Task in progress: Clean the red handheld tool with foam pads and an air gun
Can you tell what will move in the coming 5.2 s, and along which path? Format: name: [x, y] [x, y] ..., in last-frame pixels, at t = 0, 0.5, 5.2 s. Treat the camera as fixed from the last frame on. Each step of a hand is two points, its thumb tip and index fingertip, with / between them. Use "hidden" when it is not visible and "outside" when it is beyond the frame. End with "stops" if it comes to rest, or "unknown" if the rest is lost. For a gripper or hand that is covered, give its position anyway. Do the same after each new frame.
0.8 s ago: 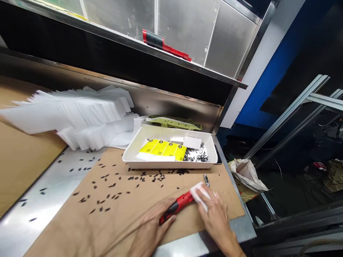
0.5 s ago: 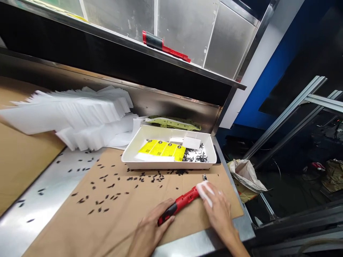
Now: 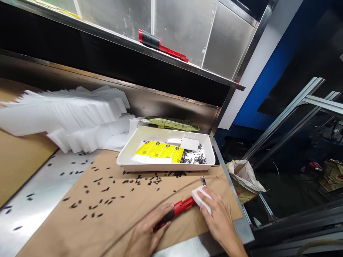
small white foam pad: [201, 198] [198, 189] [200, 153]
right hand: [201, 199]/[194, 188] [201, 201]/[195, 190] outside

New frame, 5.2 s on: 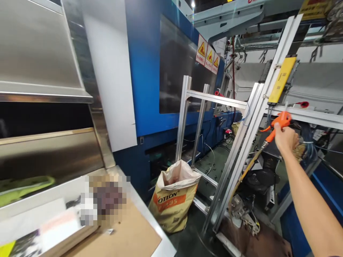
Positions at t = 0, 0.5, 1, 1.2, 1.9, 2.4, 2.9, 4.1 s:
orange air gun: [280, 123] [250, 165] [192, 244] [166, 238] outside [147, 236] [150, 244] [149, 249]

